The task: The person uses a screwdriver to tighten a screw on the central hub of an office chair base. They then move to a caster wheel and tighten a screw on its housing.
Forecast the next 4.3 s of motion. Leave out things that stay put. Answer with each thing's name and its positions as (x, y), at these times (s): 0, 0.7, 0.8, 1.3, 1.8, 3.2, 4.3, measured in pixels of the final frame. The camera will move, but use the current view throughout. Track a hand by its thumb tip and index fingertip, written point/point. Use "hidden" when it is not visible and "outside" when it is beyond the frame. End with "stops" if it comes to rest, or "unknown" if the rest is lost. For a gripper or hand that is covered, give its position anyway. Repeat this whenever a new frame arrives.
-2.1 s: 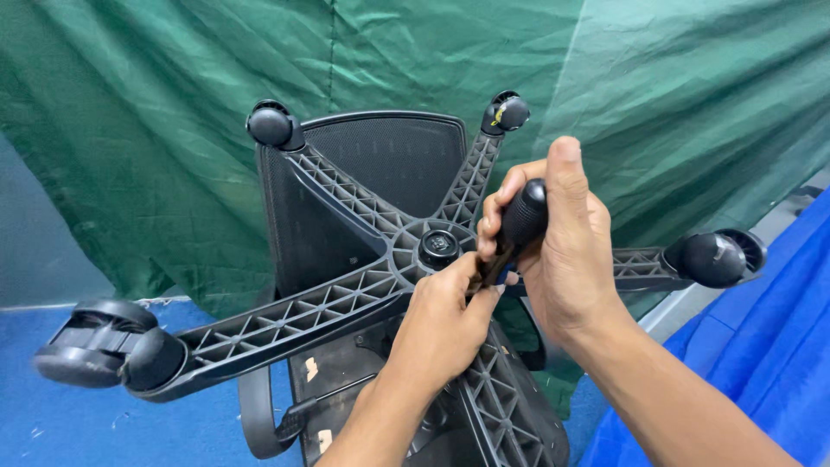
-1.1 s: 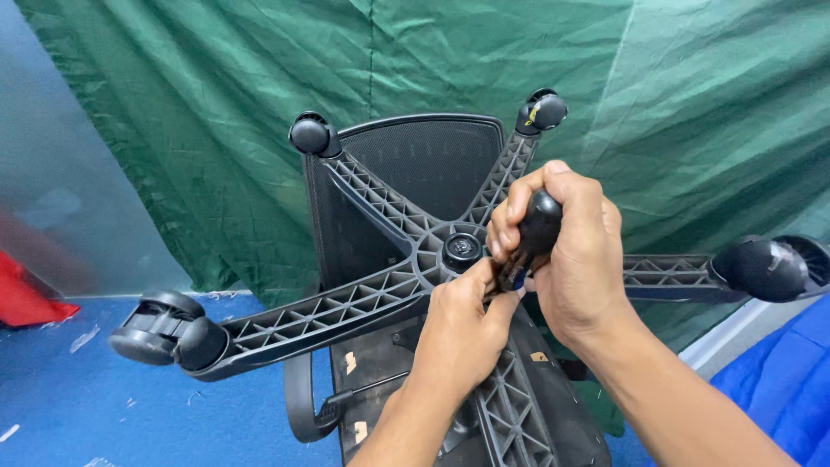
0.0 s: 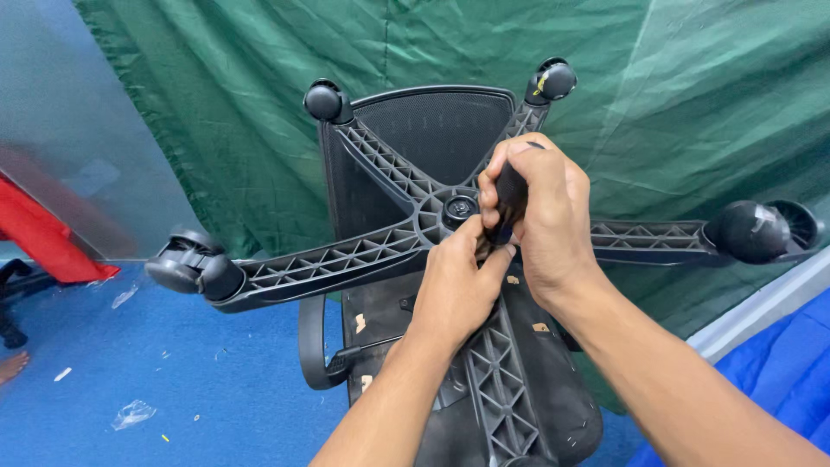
black-handled screwdriver: (508, 201) (766, 141) (826, 157) outside outside outside outside
black caster wheel with tape scraps: hidden outside outside outside outside outside (586, 461)
left hand: (509, 248)/(499, 233) (558, 335)/(468, 261) (559, 340)/(471, 279) outside/(613, 393) outside/(563, 419) outside/(570, 419) outside/(552, 387)
right hand: (521, 146)/(498, 171) outside/(794, 79) outside outside outside/(710, 440) outside/(641, 466) outside

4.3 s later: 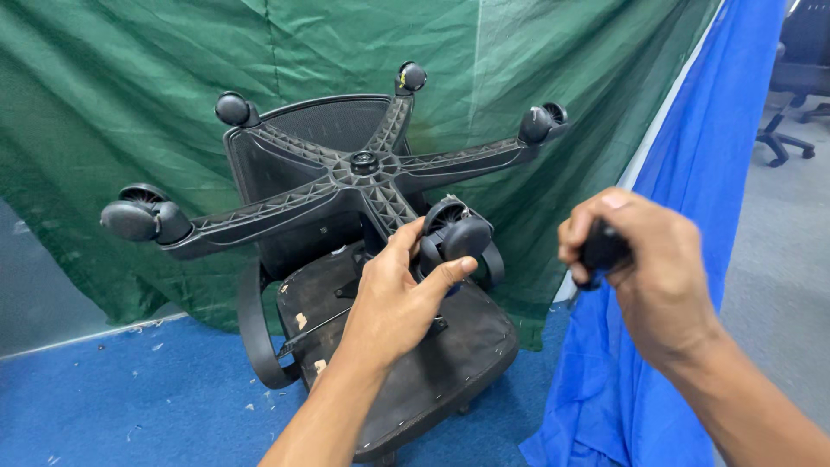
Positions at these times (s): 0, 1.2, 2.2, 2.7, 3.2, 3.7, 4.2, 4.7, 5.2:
black-handled screwdriver: (599, 253) (611, 229) (590, 306) (575, 291) (580, 286) (603, 291) (591, 273) (585, 276) (584, 275)
black caster wheel with tape scraps: (456, 233) (460, 240) (454, 258) (449, 250) stops
left hand: (472, 263)/(438, 220) (472, 270)/(440, 227) (487, 279)/(447, 221) (476, 269)/(444, 230) (475, 273)/(449, 235) (474, 276)/(444, 235) stops
right hand: (620, 199)/(581, 237) (768, 232)/(647, 270) (574, 337)/(587, 289) (565, 315)/(583, 268) (584, 298)/(587, 260) (610, 324)/(619, 267) (591, 298)/(593, 232) (594, 305)/(585, 253) (606, 318)/(584, 257)

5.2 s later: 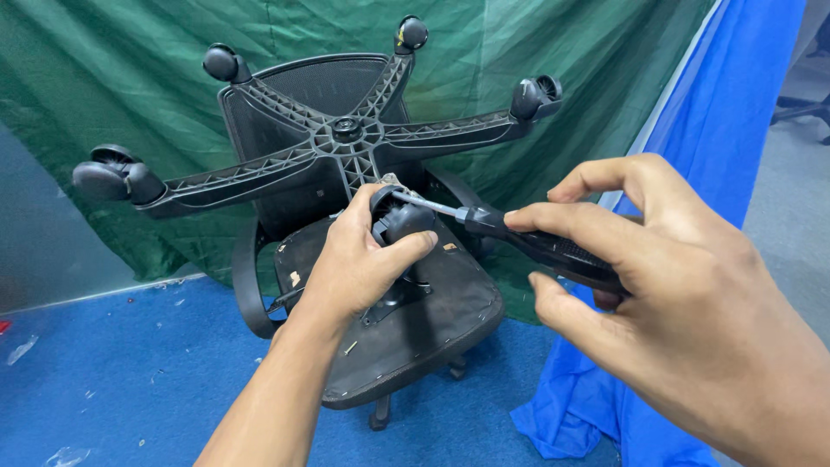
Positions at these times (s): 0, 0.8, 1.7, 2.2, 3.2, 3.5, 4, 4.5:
black-handled screwdriver: (525, 236) (526, 245) (533, 234) (534, 237) (528, 252) (526, 246) (534, 249) (503, 245)
right hand: (545, 283)/(526, 215) (548, 295)/(525, 232) (559, 245)/(557, 196) (550, 268)/(548, 209) (540, 299)/(521, 220) (539, 276)/(527, 225) (537, 281)/(532, 224) (501, 272)/(510, 219)

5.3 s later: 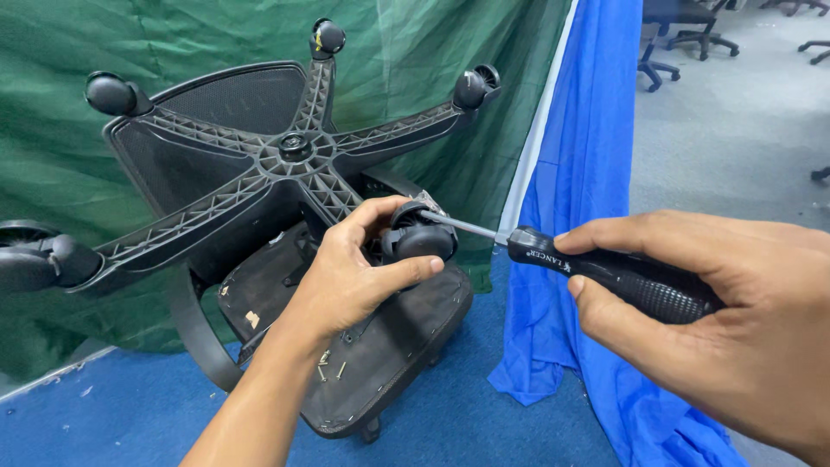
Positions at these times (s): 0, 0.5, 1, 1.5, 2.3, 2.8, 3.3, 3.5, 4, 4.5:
black-handled screwdriver: (577, 262) (575, 289) (530, 296) (508, 302) (491, 311) (483, 305) (467, 313) (493, 307) (584, 278) (578, 284)
black caster wheel with tape scraps: (420, 235) (419, 244) (415, 240) (421, 240) (424, 236) (425, 235) (420, 234) (422, 234) (401, 238) (404, 238)
left hand: (437, 269)/(419, 208) (409, 222)/(414, 201) (398, 212)/(411, 208) (401, 215)/(409, 210) (403, 211)/(409, 207) (404, 209)/(411, 205) (399, 211)/(407, 206) (398, 210)/(409, 205) (411, 269)/(407, 199) (403, 255)/(406, 196)
right hand: (585, 281)/(576, 235) (581, 311)/(575, 259) (531, 327)/(535, 270) (507, 348)/(507, 271) (497, 362)/(507, 290) (494, 371)/(478, 302) (471, 355)/(478, 278) (502, 344)/(508, 280) (592, 301)/(610, 255) (588, 303)/(601, 263)

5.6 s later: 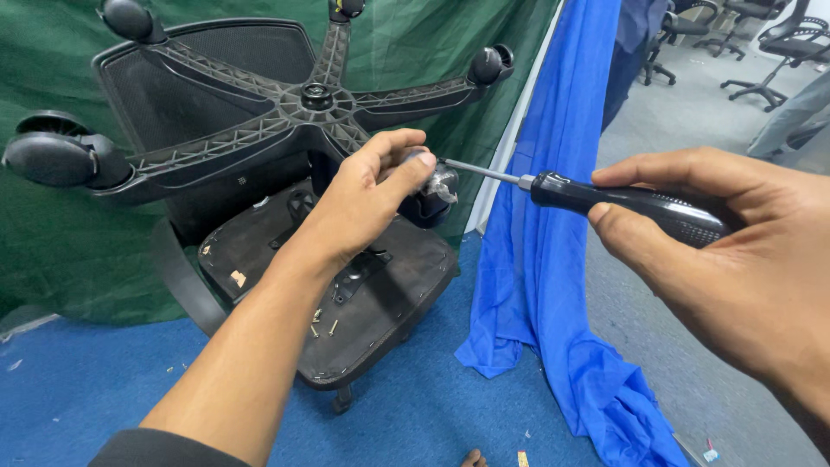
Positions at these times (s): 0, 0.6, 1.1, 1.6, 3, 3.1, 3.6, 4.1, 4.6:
black-handled screwdriver: (584, 198) (579, 191) (574, 208) (588, 202) (565, 217) (555, 220) (566, 222) (586, 210) (580, 205)
left hand: (427, 161)/(426, 135) (414, 156)/(432, 147) (414, 148)/(435, 149) (411, 148)/(436, 148) (410, 148)/(436, 147) (409, 146)/(435, 145) (408, 149)/(432, 148) (408, 148)/(432, 145) (404, 139)/(427, 143)
right hand: (601, 213)/(606, 176) (592, 210)/(592, 167) (585, 240)/(577, 190) (612, 251)/(594, 180) (593, 251)/(573, 203) (585, 246)/(565, 212) (587, 250)/(573, 209) (616, 239)/(594, 192) (603, 235)/(586, 186)

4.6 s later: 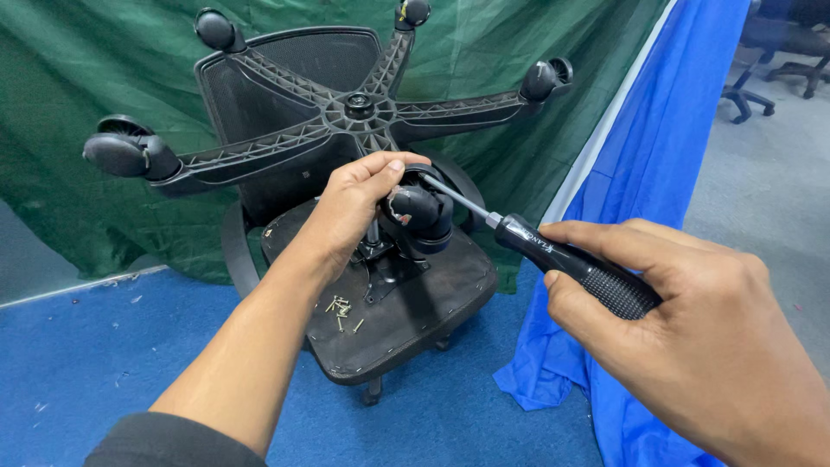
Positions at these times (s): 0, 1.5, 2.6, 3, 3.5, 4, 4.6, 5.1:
black-handled screwdriver: (545, 252) (537, 249) (533, 261) (545, 254) (542, 256) (550, 252) (533, 254) (524, 269)
left hand: (402, 161)/(429, 165) (407, 171)/(420, 173) (407, 173)/(419, 170) (401, 172)/(419, 175) (386, 160)/(408, 174) (384, 170)/(407, 173) (401, 166)/(413, 173) (403, 171)/(418, 173)
right hand: (561, 288)/(556, 233) (548, 293)/(543, 235) (545, 298)/(546, 252) (564, 293)/(554, 245) (559, 295)/(544, 243) (573, 291)/(564, 242) (541, 288)/(542, 245) (529, 306)/(542, 248)

